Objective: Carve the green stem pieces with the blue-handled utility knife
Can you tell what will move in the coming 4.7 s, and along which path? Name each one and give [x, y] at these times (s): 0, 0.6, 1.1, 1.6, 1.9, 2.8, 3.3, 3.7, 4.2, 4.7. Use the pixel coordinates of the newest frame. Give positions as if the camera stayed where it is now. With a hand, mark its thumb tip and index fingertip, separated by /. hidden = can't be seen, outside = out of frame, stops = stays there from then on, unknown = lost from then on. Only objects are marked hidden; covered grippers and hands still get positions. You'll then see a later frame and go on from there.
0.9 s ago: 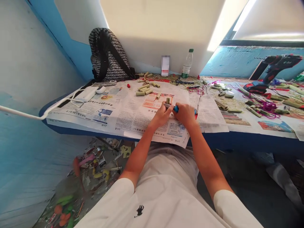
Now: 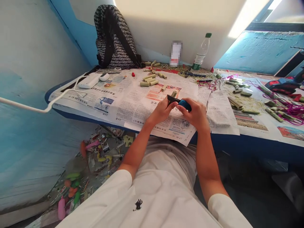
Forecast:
left hand: [178, 102]/[175, 103] [178, 104]/[171, 108] [180, 106]/[170, 111] [180, 104]/[174, 106] [177, 102]/[174, 108] [178, 105]/[176, 103] [179, 104]/[175, 102] [179, 104]/[173, 104] stops

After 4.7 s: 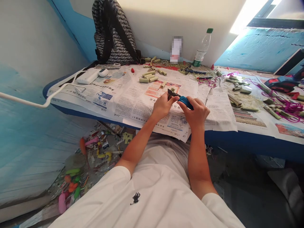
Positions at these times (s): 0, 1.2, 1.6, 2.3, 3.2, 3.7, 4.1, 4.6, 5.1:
right hand: [179, 102]/[184, 99] [179, 103]/[181, 102] [179, 102]/[181, 101] [177, 102]/[181, 100] [176, 101]/[178, 97] [177, 100]/[177, 96] stops

